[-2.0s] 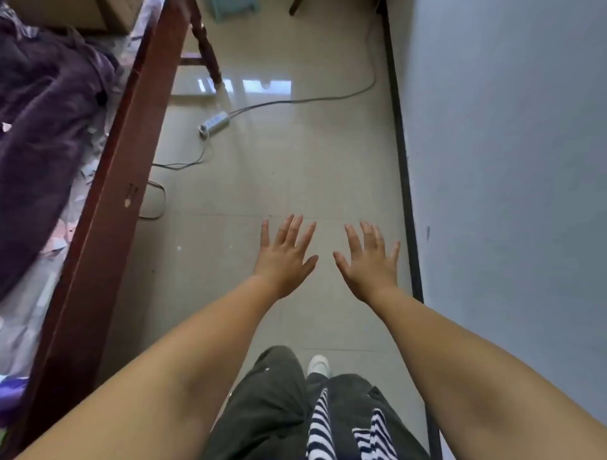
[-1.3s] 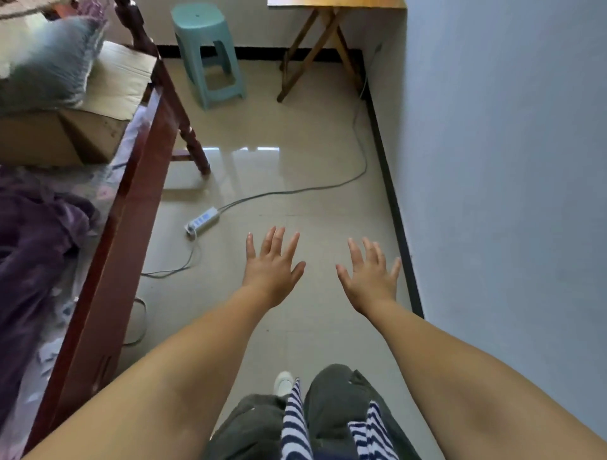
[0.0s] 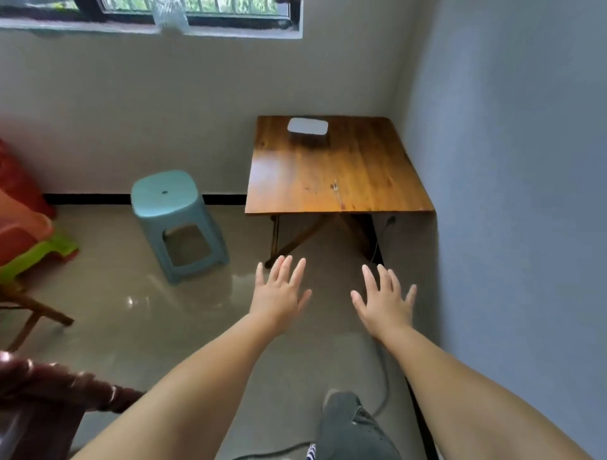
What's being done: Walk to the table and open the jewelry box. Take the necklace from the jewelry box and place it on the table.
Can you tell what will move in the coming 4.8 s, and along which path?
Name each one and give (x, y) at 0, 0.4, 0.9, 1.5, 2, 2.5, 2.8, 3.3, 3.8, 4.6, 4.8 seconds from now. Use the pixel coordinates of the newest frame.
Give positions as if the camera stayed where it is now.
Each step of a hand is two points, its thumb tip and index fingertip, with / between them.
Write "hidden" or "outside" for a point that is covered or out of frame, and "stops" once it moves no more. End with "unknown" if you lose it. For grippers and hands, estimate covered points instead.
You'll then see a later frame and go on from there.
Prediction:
clear jewelry box with white lid: (308, 129) (308, 129) (308, 129) (310, 128) (318, 143) (317, 146) (317, 144) stops
left hand: (308, 285)/(301, 255) (316, 189)/(308, 171) (306, 142)/(299, 133) (295, 124)/(293, 126) (305, 144)/(297, 141) (308, 153)/(299, 141) (310, 149)/(299, 141) (306, 153)/(294, 147) (306, 152)/(294, 145) (298, 145)/(296, 141) (298, 145)/(296, 141)
right hand: (355, 289)/(366, 265) (347, 190)/(353, 175) (331, 146)/(337, 139) (323, 131)/(331, 128) (329, 147)/(339, 142) (318, 159)/(314, 144) (320, 153)/(316, 144) (333, 121)/(333, 120) (334, 129)/(338, 128) (308, 148)/(307, 148) (307, 148)/(306, 148)

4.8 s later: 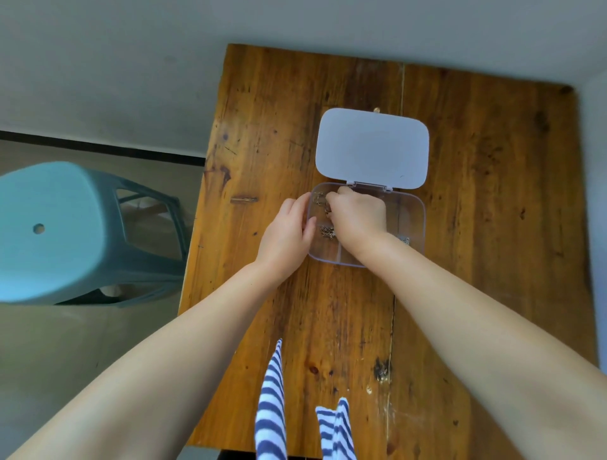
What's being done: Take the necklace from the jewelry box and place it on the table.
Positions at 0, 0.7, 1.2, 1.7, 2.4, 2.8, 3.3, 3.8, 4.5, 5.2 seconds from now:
thick silver chain with round tag: (322, 201) (364, 190) (349, 241) (336, 291) (301, 341) stops
gold necklace with red pendant: (369, 205) (369, 205) (369, 205) (369, 205) (369, 205) (369, 205) (369, 205) (381, 212) (407, 227) (356, 336)
left hand: (313, 214)/(310, 188) (361, 199)/(361, 212) (322, 221)/(314, 252) (309, 312)/(308, 316) (285, 375)/(296, 378) (272, 375)/(285, 383) (351, 236)/(352, 233) (351, 231)/(353, 224) (381, 221)/(386, 241) (357, 293)/(358, 295)
right hand: (338, 209)/(333, 203) (375, 183)/(369, 187) (407, 269)/(386, 263) (405, 284)/(392, 281) (319, 291)/(308, 292) (321, 287)/(311, 277) (386, 201)/(375, 194) (378, 216)/(370, 210) (439, 230)/(431, 228) (360, 364)/(356, 364)

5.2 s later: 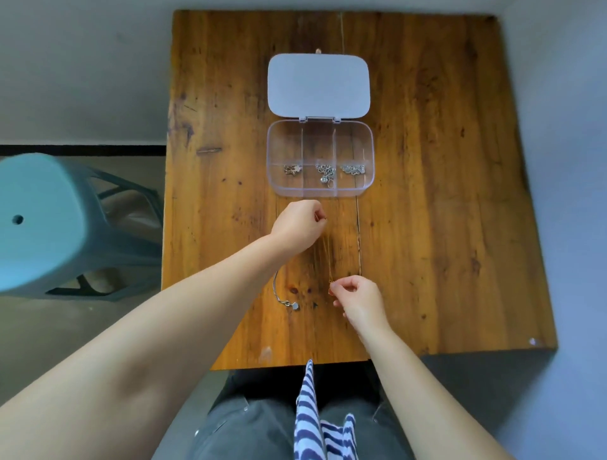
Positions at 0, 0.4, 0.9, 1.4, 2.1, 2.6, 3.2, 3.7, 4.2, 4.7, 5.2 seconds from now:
thin necklace with silver flower pendant: (293, 170) (293, 170) (292, 171) (291, 172) (290, 175) (310, 149) (387, 187) (396, 253) (379, 262) stops
left hand: (322, 216)/(324, 219) (322, 222)/(325, 220) (308, 165)/(310, 169) (277, 172)/(277, 175) (278, 175)/(282, 172) (306, 154)/(308, 163) (386, 163)/(375, 180) (411, 212)/(398, 214) (379, 209)/(380, 216) (377, 218)/(376, 217) (305, 171)/(306, 179)
right hand: (334, 278)/(331, 281) (331, 279)/(334, 280) (362, 164)/(356, 166) (299, 171)/(297, 170) (301, 170)/(297, 165) (313, 130)/(309, 130) (400, 194)/(392, 189) (394, 287)/(392, 289) (383, 285)/(382, 290) (390, 275)/(395, 285) (329, 165)/(325, 167)

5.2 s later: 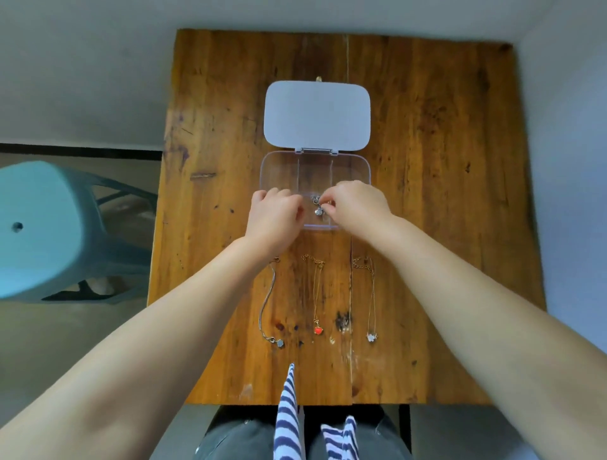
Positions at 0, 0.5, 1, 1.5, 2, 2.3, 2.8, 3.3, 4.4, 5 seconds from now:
silver necklace with round white pendant: (318, 206) (313, 208) (343, 183) (396, 210) (439, 296) (422, 307) (416, 307) (419, 319) stops
fine silver necklace with small pendant: (353, 203) (353, 203) (353, 203) (353, 203) (353, 203) (353, 203) (353, 203) (353, 203) (348, 203) (387, 228)
left hand: (298, 204)/(300, 211) (306, 204)/(309, 208) (332, 199)/(345, 214) (353, 214)/(356, 226) (408, 247)/(405, 258) (424, 243)/(419, 249) (413, 243)/(415, 243) (355, 223)/(358, 215) (325, 217)/(324, 195) (362, 211)/(366, 230)
right hand: (323, 199)/(319, 200) (317, 207)/(318, 204) (350, 166)/(350, 171) (432, 193)/(427, 203) (456, 335)/(451, 327) (414, 346)/(409, 346) (406, 343)/(410, 346) (399, 254)/(395, 248) (349, 195)/(349, 199) (412, 239)/(401, 225)

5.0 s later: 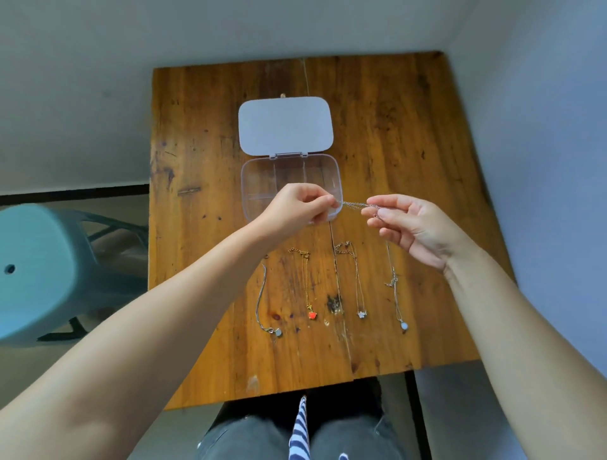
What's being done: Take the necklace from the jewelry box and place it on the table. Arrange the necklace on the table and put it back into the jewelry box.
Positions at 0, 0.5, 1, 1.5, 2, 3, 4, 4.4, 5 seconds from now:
fine silver necklace with small pendant: (355, 205) (394, 278) (458, 267) (443, 270) (429, 286) (423, 252) stops
left hand: (332, 194)/(338, 210) (391, 250)/(408, 234) (453, 257)/(451, 278) (437, 219)/(435, 231) (435, 238)/(430, 237) (303, 343)/(303, 343) (256, 302)/(251, 304) (256, 300)/(251, 302) (265, 299)/(252, 291)
right hand: (377, 212)/(366, 201) (432, 267)/(431, 241) (475, 273)/(467, 272) (451, 303)/(447, 303) (436, 322)/(437, 329) (397, 299)/(387, 307) (267, 282)/(266, 277) (271, 288)/(265, 279) (270, 288)/(270, 281)

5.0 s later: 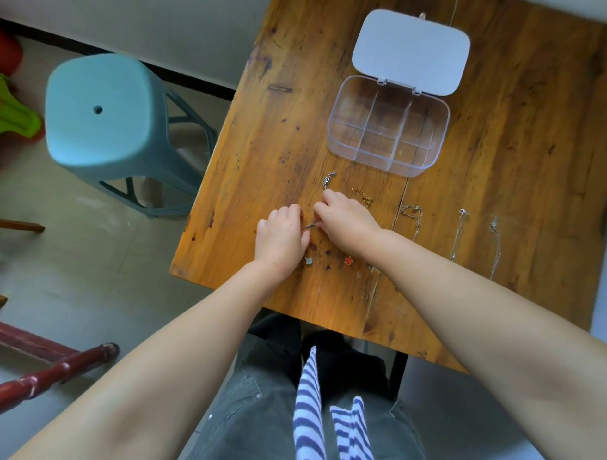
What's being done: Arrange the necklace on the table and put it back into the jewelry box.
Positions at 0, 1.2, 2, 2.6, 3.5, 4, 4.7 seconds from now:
thick silver chain with round tag: (310, 226) (323, 196) (398, 60) (373, 72) (350, 111) stops
gold necklace with red pendant: (348, 260) (348, 260) (348, 260) (348, 260) (348, 260) (363, 228) (398, 130)
left hand: (308, 225)/(299, 213) (311, 201)/(314, 207) (363, 125)/(365, 124) (353, 79)/(359, 85) (348, 202)/(339, 194) (354, 254)/(351, 248) (373, 147)/(376, 150)
right hand: (319, 217)/(320, 211) (342, 185)/(333, 181) outside (391, 20)/(385, 22) (377, 193)/(372, 192) (368, 199)/(373, 196) (428, 83)/(422, 88)

